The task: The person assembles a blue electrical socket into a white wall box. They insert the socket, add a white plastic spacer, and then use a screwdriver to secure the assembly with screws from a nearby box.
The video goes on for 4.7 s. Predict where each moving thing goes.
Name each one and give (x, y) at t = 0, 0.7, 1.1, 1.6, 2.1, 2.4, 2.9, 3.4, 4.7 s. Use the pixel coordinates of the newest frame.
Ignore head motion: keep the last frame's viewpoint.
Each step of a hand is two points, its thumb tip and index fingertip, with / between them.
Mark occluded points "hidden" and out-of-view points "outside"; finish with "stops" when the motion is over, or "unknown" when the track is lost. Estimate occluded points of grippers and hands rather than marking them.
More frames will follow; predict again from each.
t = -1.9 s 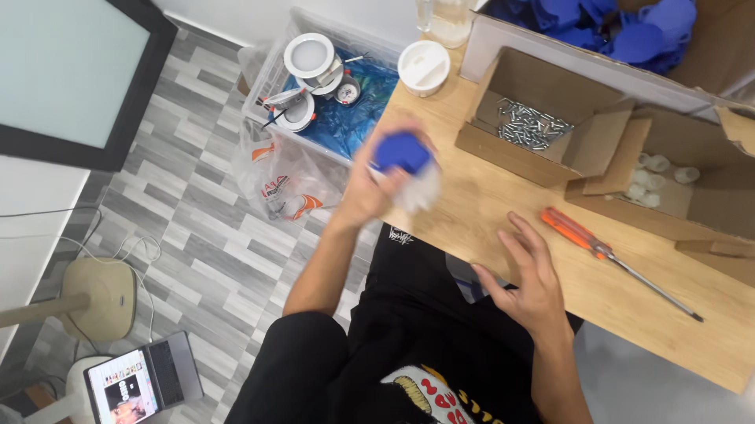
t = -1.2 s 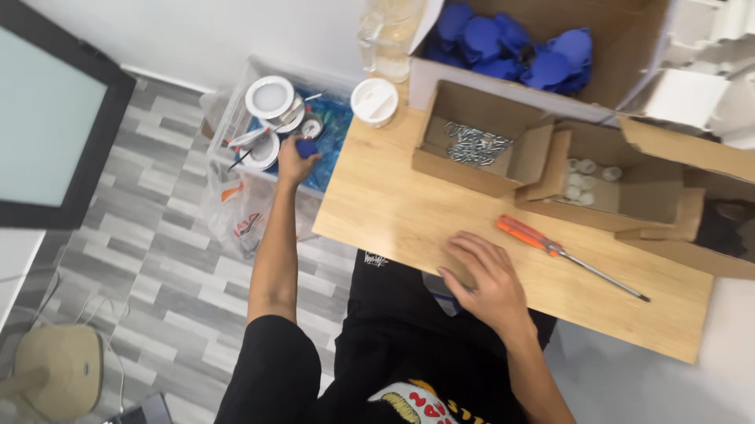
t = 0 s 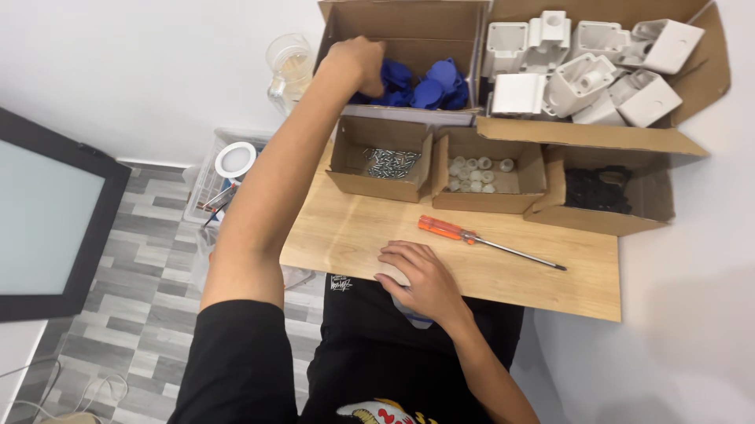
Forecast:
blue electrical socket: hidden (373, 43) (343, 160) (395, 225) (413, 237) (414, 240) (418, 245) (411, 237) (414, 239)
black rubber gasket: hidden hidden hidden hidden hidden hidden (560, 209) (442, 236) (415, 233)
left hand: (377, 88)/(376, 59) (382, 75)/(380, 12) (365, 191)/(331, 133) (402, 245)/(397, 205) (420, 257)/(414, 219) (420, 260)/(417, 223) (419, 265)/(418, 229) (412, 240)/(409, 212) (404, 239)/(410, 238)
right hand: (378, 276)/(381, 262) (379, 276)/(381, 262) (488, 231)/(490, 221) (586, 182)/(595, 179) (600, 205)/(607, 188) (608, 194)/(608, 189) (580, 192)/(589, 191) (464, 233)/(461, 225) (426, 246)/(423, 238)

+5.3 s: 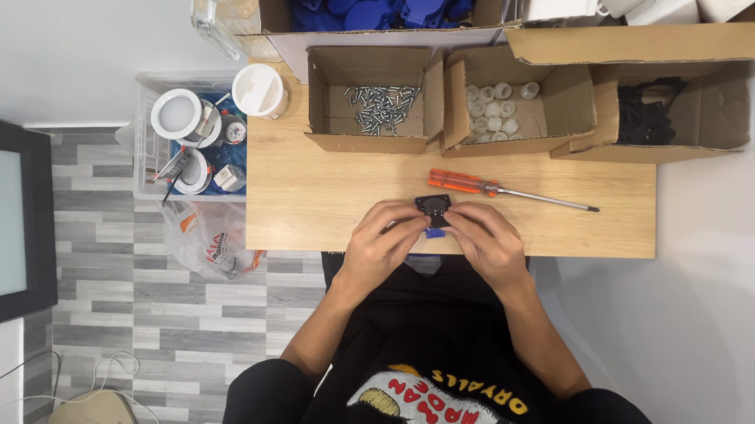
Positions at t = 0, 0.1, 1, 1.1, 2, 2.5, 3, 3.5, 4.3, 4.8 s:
blue electrical socket: (433, 217) (434, 216) (433, 215) (433, 215) (433, 216) (439, 218) (444, 218) (433, 215) (417, 204) (400, 191)
black rubber gasket: (433, 210) (434, 209) (433, 209) (433, 210) (433, 216) (439, 223) (444, 222) (438, 215) (420, 202) (400, 187)
white wall box: outside outside outside outside outside outside outside outside outside (522, 176)
left hand: (424, 221)/(431, 220) (424, 221)/(431, 220) (422, 226)/(428, 221) (422, 226)/(428, 221) (429, 236)/(424, 230) (440, 239)/(431, 210) (449, 239)/(443, 199) (442, 240)/(434, 190) (437, 235)/(405, 178) (422, 224)/(391, 171)
right hand: (446, 221)/(444, 212) (446, 222)/(444, 213) (445, 219)/(442, 215) (446, 222)/(441, 219) (452, 226)/(444, 230) (465, 211)/(454, 202) (462, 212)/(460, 206) (574, 108)/(579, 108) outside (517, 212)/(566, 147)

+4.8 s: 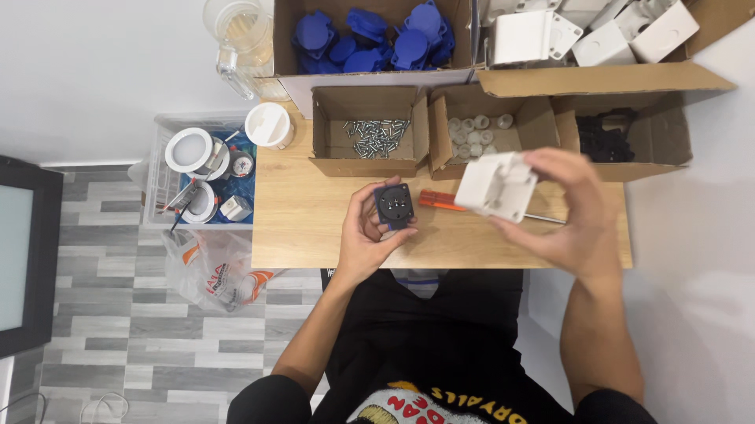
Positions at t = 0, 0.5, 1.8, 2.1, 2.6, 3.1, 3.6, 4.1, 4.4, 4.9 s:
blue electrical socket: (394, 206) (388, 208) (438, 234) stops
white wall box: (497, 186) (446, 232) (445, 247) (446, 247) (435, 245) stops
white plastic spacer: hidden (475, 137) (475, 137) (475, 137) (475, 137) (475, 137) (475, 137) (475, 137) (478, 138) (518, 170)
left hand: (415, 235)/(385, 188) (409, 234)/(370, 182) (461, 245)/(451, 214) (461, 241)/(446, 215) (446, 251)/(442, 213) (443, 251)/(444, 216) (447, 253)/(439, 222) (447, 254)/(441, 221) (449, 255)/(445, 213) (451, 256)/(445, 211)
right hand: (496, 218)/(530, 159) (439, 252)/(457, 210) (433, 251)/(446, 217) (433, 250)/(446, 217) (435, 247)/(448, 215) (434, 253)/(445, 213) (484, 135)/(482, 119) (496, 143)/(480, 136) (494, 143)/(486, 134) (513, 181)/(512, 167)

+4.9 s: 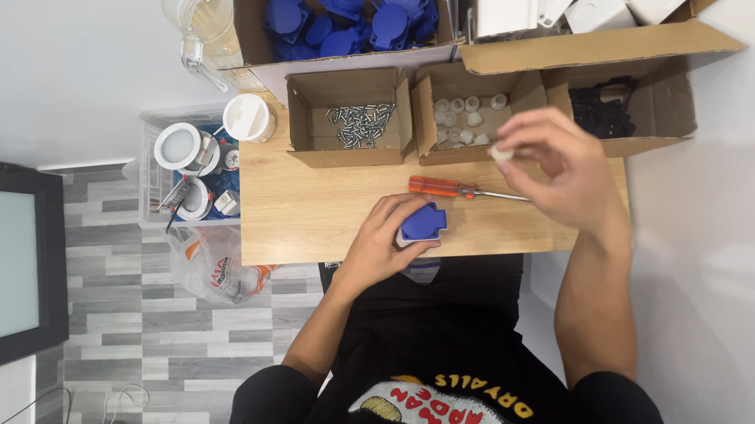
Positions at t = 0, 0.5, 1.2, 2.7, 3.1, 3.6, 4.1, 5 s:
blue electrical socket: (422, 223) (415, 221) (417, 228) (413, 244) (417, 246) (427, 257) (411, 240) (415, 231)
white plastic spacer: (501, 152) (461, 220) (449, 223) (446, 227) hidden hidden hidden hidden
orange-handled screwdriver: (479, 192) (479, 192) (479, 192) (479, 192) (479, 192) (479, 192) (476, 192) (558, 189)
left hand: (438, 245)/(429, 199) (434, 240)/(422, 193) (433, 247)/(425, 201) (427, 246)/(426, 227) (429, 246)/(430, 231) (433, 257)/(448, 263) (426, 250)/(423, 221) (428, 254)/(422, 211)
right hand: (498, 164)/(495, 149) (454, 231)/(456, 214) (450, 231)/(445, 218) (452, 243)/(460, 214) (454, 223)/(444, 232) (453, 209)/(457, 251) (444, 198)/(443, 179) (632, 190)/(650, 151)

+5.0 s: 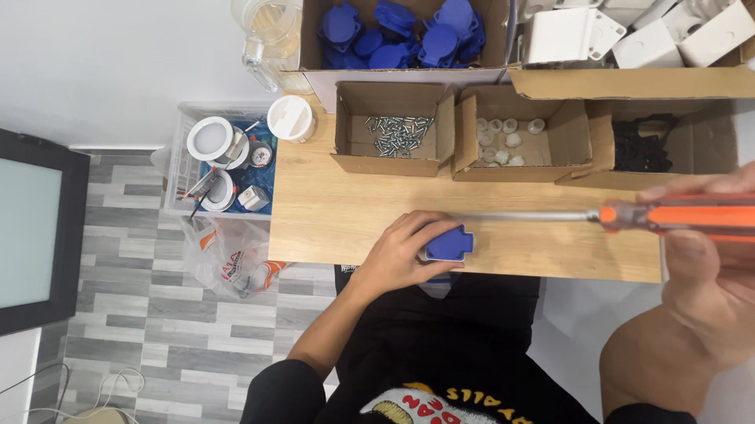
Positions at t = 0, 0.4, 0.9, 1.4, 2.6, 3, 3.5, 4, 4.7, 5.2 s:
white wall box: (445, 251) (453, 242) stops
orange-handled screwdriver: (602, 216) (471, 139) (413, 129) (481, 137) (553, 226) (542, 243) (534, 243) (520, 250) (514, 250) (599, 249)
small metal screw: hidden hidden hidden (373, 117) (406, 185) (404, 197) (403, 195) (404, 194) (403, 205) (458, 240)
left hand: (459, 266)/(457, 224) (471, 260)/(469, 213) (469, 255)/(469, 209) (460, 253)/(452, 208) (397, 186)/(398, 175) (399, 197)/(403, 189) (399, 198)/(402, 188) (398, 194)/(401, 185) (399, 205)/(405, 199) (471, 249)/(473, 228)
right hand: (686, 223)/(705, 188) (498, 154)/(544, 146) (424, 137)/(447, 132) (517, 154)/(573, 157) (600, 256)/(662, 258) (587, 276)/(651, 282) (578, 275)/(635, 286) (559, 282)/(600, 310) (554, 280)/(598, 314) (673, 271)/(667, 211)

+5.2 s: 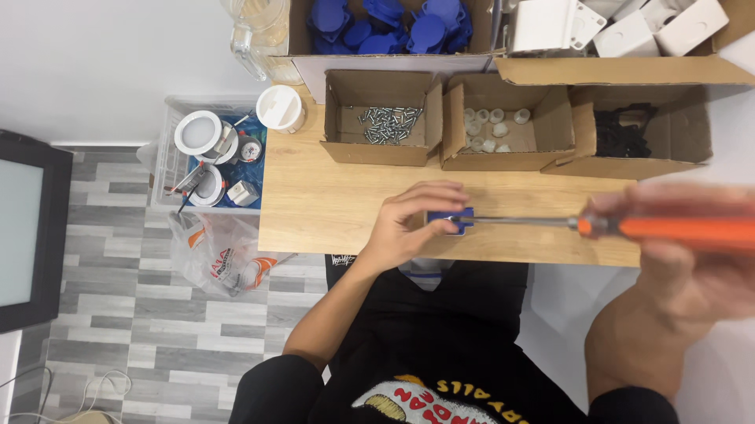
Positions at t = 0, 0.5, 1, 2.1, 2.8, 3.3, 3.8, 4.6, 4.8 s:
orange-handled screwdriver: (584, 224) (537, 162) (513, 162) (508, 165) (521, 174) (516, 175) (521, 174) (513, 192) (506, 190)
small metal screw: (448, 218) (467, 202) (467, 200) (471, 203) (470, 203) (473, 203) (470, 204) (478, 203) (477, 203)
left hand: (461, 230)/(463, 208) (479, 250)/(472, 193) (479, 246)/(471, 197) stops
right hand: (652, 236)/(646, 183) (554, 147)/(628, 78) (531, 158)/(566, 84) (522, 160)/(509, 97) (481, 164)/(512, 125) (512, 187)/(502, 114) (516, 163)/(521, 133) (561, 200)/(492, 162) (524, 194)/(504, 161)

